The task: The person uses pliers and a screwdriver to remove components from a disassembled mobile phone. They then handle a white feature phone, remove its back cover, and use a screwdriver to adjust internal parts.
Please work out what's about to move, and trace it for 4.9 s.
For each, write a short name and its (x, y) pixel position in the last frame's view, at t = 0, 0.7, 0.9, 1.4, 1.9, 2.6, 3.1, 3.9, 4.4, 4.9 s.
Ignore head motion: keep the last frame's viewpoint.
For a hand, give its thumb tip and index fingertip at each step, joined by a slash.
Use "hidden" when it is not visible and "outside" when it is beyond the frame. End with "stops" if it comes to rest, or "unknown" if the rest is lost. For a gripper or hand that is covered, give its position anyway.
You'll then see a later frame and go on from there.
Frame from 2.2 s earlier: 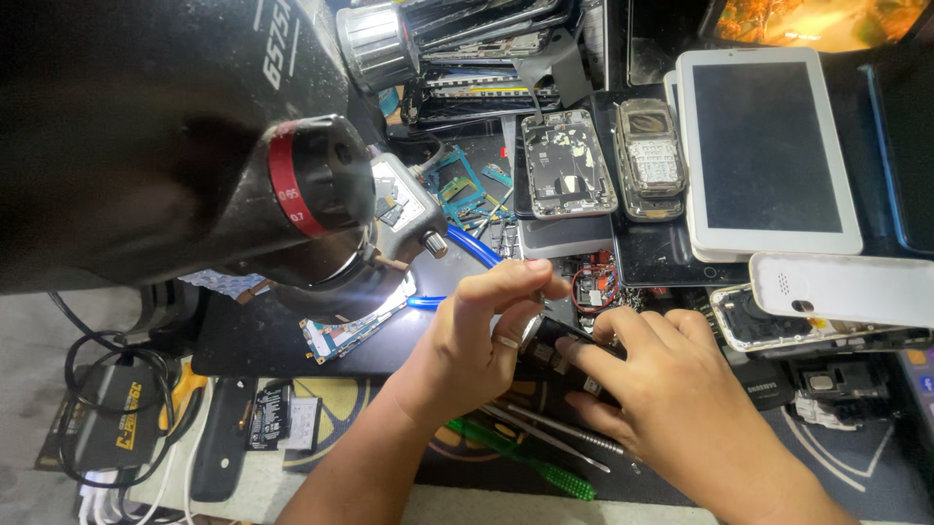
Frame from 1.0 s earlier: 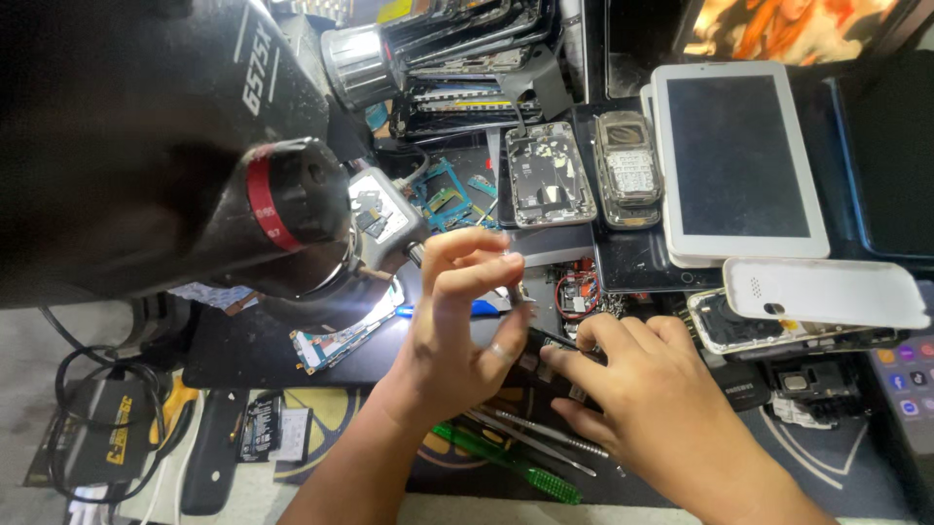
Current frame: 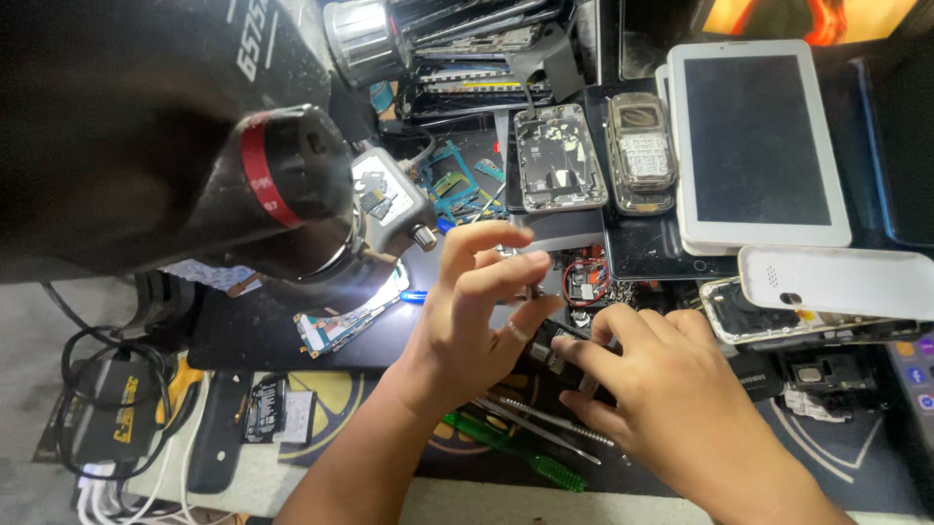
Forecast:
left hand: (556, 297)/(535, 251) (529, 308)/(522, 260) (549, 306)/(522, 249) (551, 300)/(532, 255) (559, 299)/(540, 247) (541, 296)/(510, 255) (525, 310)/(491, 284) (534, 313)/(517, 282) (526, 308)/(523, 266) (542, 313)/(531, 260)

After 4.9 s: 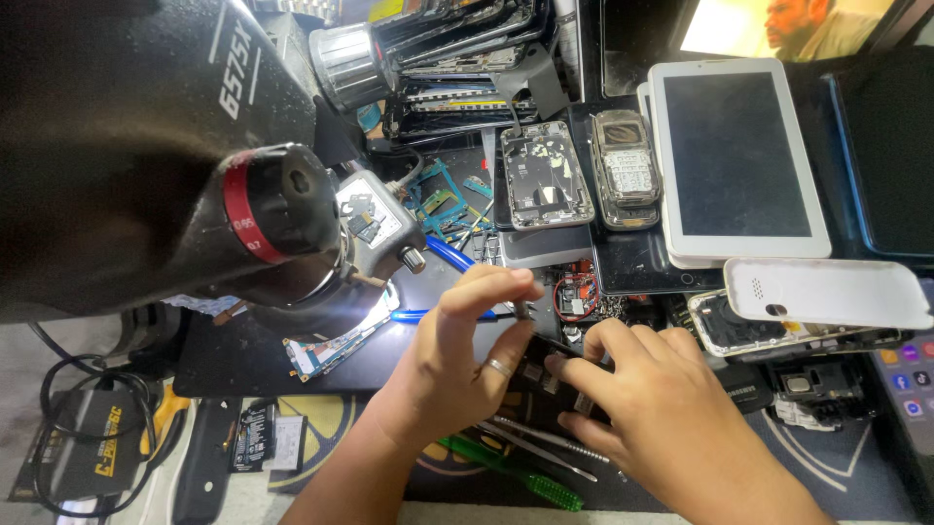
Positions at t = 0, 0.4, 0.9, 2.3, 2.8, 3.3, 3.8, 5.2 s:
silver precision screwdriver: (522, 305) (520, 304) (527, 307) (522, 312) (500, 295) (466, 294) (495, 310) (496, 316)
left hand: (529, 330)/(515, 280) (540, 320)/(512, 274) (541, 323)/(526, 274) (552, 327)/(524, 274) (526, 313)/(479, 270) (511, 322)/(426, 265) (533, 343)/(465, 281) (516, 334)/(485, 291)
right hand: (570, 427)/(564, 374) (571, 431)/(564, 376) (570, 433)/(566, 379) (570, 433)/(563, 377) (569, 435)/(559, 373) (551, 405)/(553, 353) (557, 379)/(557, 353) (551, 403)/(561, 343)

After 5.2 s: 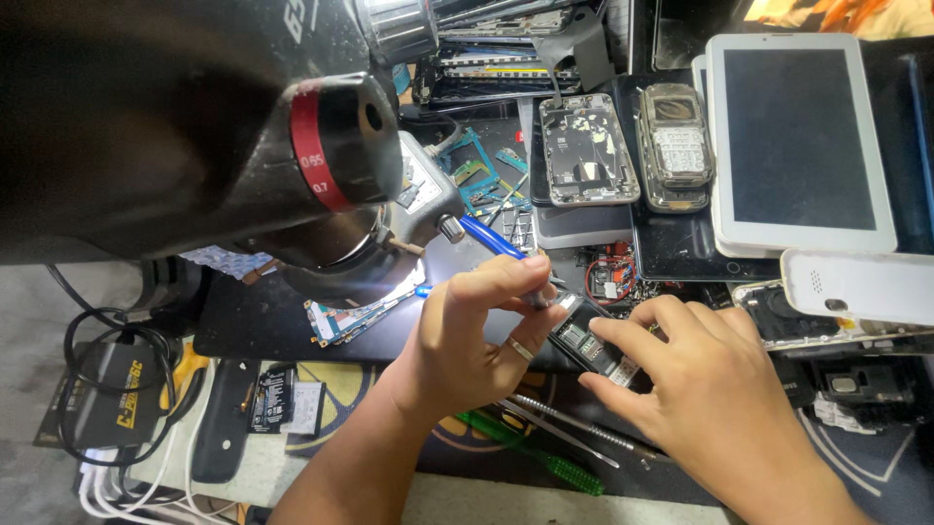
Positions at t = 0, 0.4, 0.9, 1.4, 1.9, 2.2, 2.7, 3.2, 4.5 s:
silver precision screwdriver: (541, 292) (549, 296) (558, 307) (562, 298) (581, 298) (580, 300) (579, 310) hidden hidden
left hand: (559, 312)/(534, 264) (561, 317)/(540, 267) (547, 320)/(562, 274) (547, 324)/(549, 286) (540, 326)/(572, 289) (553, 321)/(575, 288) (537, 332)/(584, 302) (556, 323)/(572, 287) (565, 323)/(568, 292)
right hand: (585, 385)/(599, 324) (587, 385)/(598, 324) (595, 387)/(597, 321) (595, 384)/(601, 322) (595, 383)/(600, 322) (594, 380)/(600, 321) (608, 383)/(602, 321) stops

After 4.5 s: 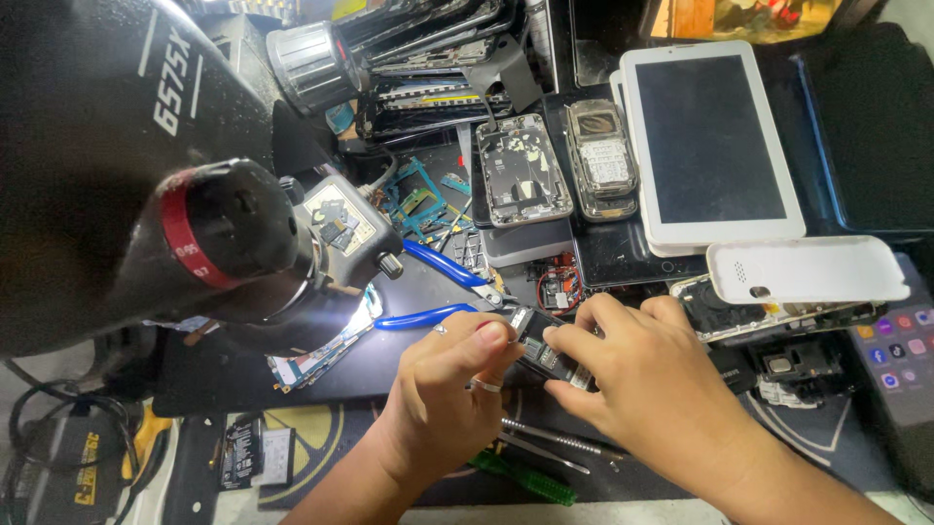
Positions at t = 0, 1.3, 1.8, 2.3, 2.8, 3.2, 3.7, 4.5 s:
left hand: (509, 347)/(491, 323) (519, 349)/(497, 317) (499, 359)/(480, 330) (512, 357)/(497, 332) (522, 367)/(498, 328) (503, 363)/(490, 341) (515, 357)/(490, 337) (496, 351)/(485, 329)

